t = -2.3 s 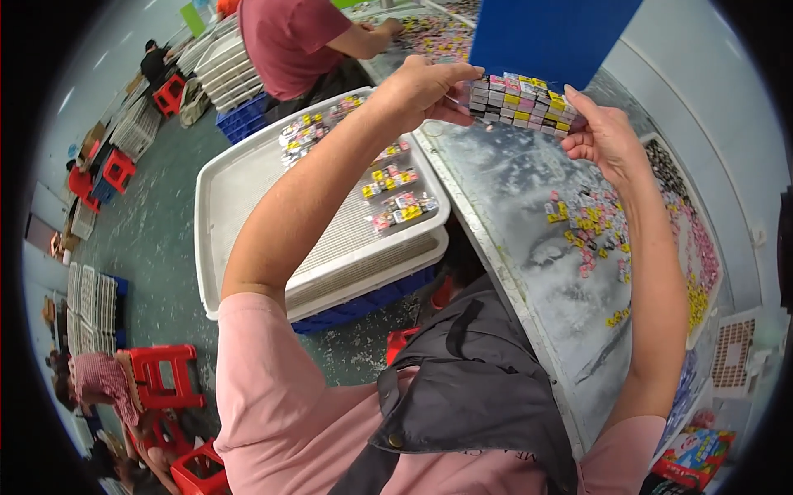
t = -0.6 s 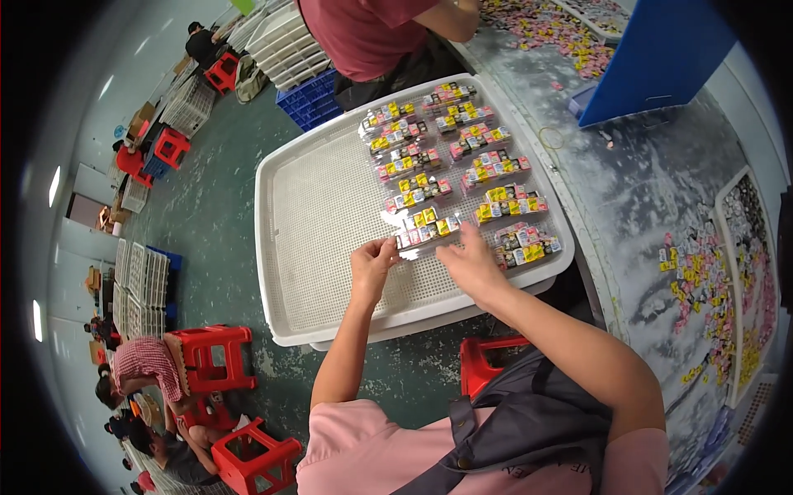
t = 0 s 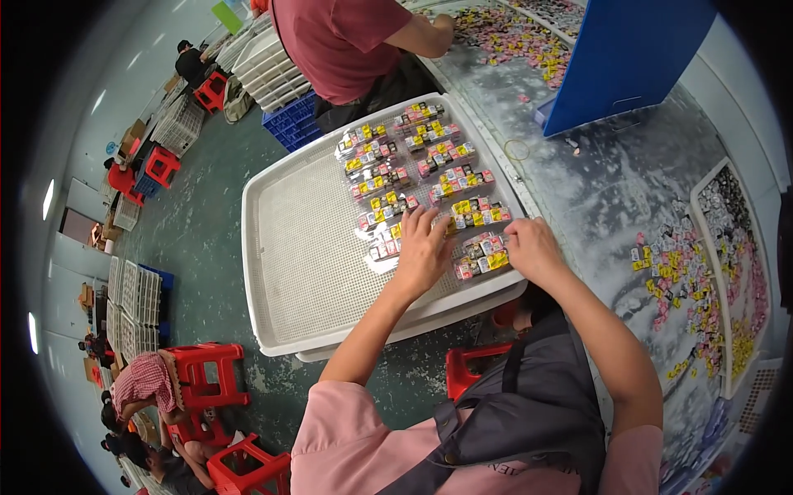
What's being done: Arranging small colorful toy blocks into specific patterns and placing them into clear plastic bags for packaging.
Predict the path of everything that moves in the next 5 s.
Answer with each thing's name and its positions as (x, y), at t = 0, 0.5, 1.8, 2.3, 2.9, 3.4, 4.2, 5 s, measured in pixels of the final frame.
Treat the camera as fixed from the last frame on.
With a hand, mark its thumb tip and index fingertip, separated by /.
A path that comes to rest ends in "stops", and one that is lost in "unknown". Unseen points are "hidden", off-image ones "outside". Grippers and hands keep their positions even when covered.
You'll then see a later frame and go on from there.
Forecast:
left hand: (449, 242)/(447, 216) (452, 242)/(446, 221) (620, 332)/(618, 312) (617, 327)/(619, 307) (606, 320)/(615, 303) (603, 321)/(614, 306) (604, 326)/(622, 313) (633, 357)/(635, 342)
right hand: (514, 239)/(510, 234) (505, 231)/(503, 223) (664, 330)/(678, 318) (645, 308)/(663, 293) (623, 362)/(641, 342) (620, 381)/(633, 369) (672, 410)/(676, 406) (671, 439)/(681, 432)

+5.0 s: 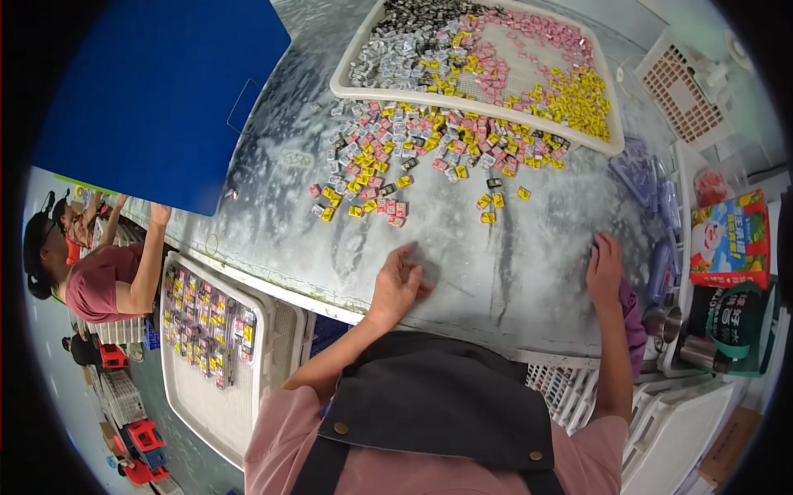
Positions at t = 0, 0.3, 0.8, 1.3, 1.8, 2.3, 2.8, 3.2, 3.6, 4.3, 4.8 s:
left hand: (420, 268)/(415, 251) (417, 223)/(408, 200) (491, 178)/(488, 146) (439, 213)/(449, 193) (414, 185)/(414, 169) (416, 202)/(413, 179) (455, 237)/(458, 204) (439, 257)/(441, 234) (440, 281)/(445, 260) (451, 243)/(451, 227) (453, 245)/(461, 229)
right hand: (595, 252)/(599, 236) (515, 181)/(532, 151) (493, 178)/(507, 152) (501, 218)/(508, 196) (547, 183)/(547, 177) (505, 206)/(507, 187) (477, 237)/(477, 208) (476, 262)/(478, 245) (482, 253)/(483, 242) (473, 225)/(470, 212) (479, 246)/(478, 228)

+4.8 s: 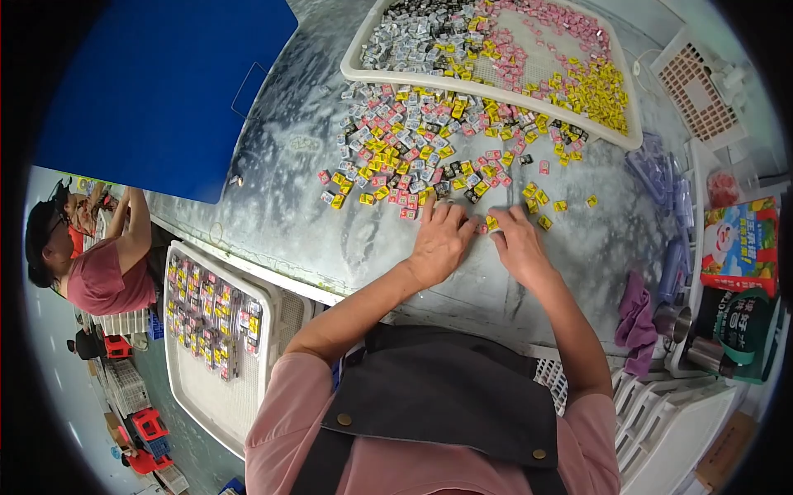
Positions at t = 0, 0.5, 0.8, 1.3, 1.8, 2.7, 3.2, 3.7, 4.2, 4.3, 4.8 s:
left hand: (468, 236)/(476, 219) (474, 238)/(477, 223) (466, 239)/(472, 223) (471, 237)/(476, 226) (473, 240)/(479, 221) (461, 240)/(468, 218) (475, 243)/(482, 224) (476, 189)/(475, 179) (452, 238)/(460, 218) (450, 239)/(458, 217) (433, 239)/(439, 219)
right hand: (494, 237)/(493, 218) (498, 243)/(498, 227) (494, 241)/(497, 227) (494, 240)/(498, 226) (503, 196)/(504, 180) (513, 238)/(513, 226) (500, 246)/(498, 230) (497, 236)/(501, 219) (501, 241)/(501, 221) (501, 240)/(501, 221) (448, 195)/(448, 180)

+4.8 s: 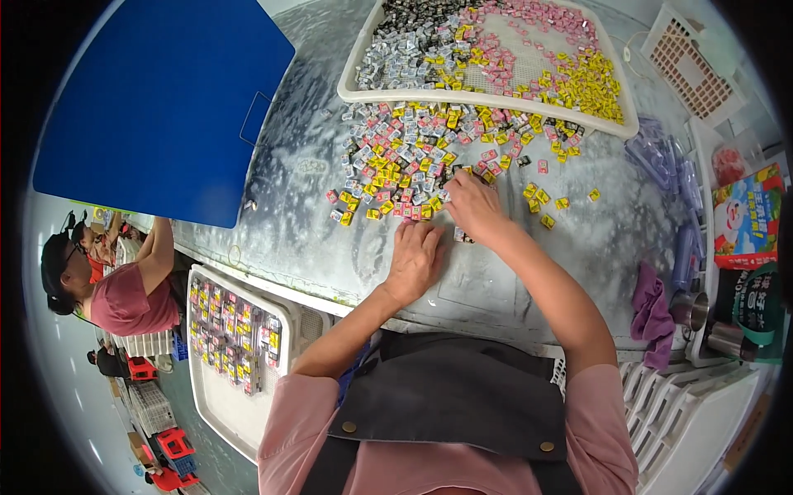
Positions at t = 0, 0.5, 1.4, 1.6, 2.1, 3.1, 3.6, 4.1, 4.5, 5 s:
row of small colorful blocks: (466, 235) (466, 235) (483, 233) (481, 233) (481, 229) (491, 274) (490, 280) stops
left hand: (440, 247)/(444, 227) (447, 260)/(450, 245) (460, 278)/(458, 262) (460, 268)/(459, 252) (462, 242)/(469, 222) (473, 287)/(482, 266) (467, 297)/(476, 277) (450, 299)/(461, 284) (451, 302)/(462, 285) (459, 305)/(468, 281)
right hand: (452, 203)/(450, 188) (481, 204)/(480, 192) (513, 240)/(512, 217) (511, 239)/(508, 217) (505, 242)/(500, 221) (506, 283)/(504, 269) (513, 289)/(512, 272) (517, 294)/(514, 285) (510, 301)/(510, 281) (504, 320)/(513, 280)

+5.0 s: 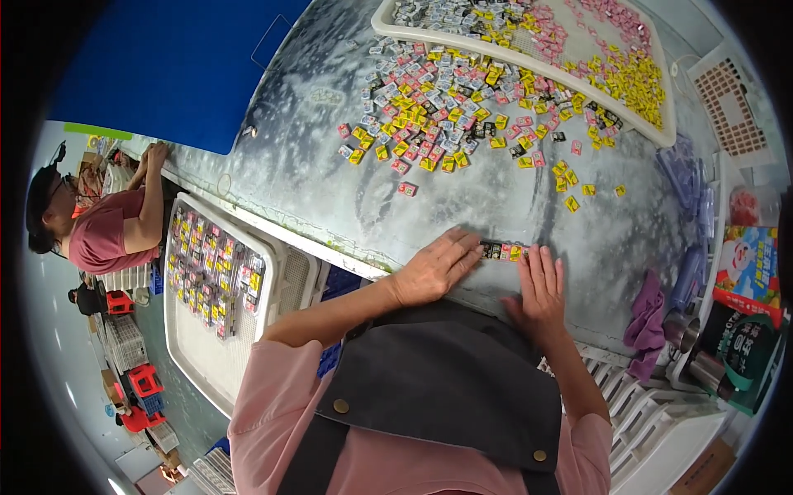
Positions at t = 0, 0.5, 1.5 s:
left hand: (463, 272)/(478, 247) (476, 281)/(495, 240) (456, 160)/(459, 145)
right hand: (505, 296)/(524, 256) (508, 279)/(524, 239) (494, 174)/(491, 160)

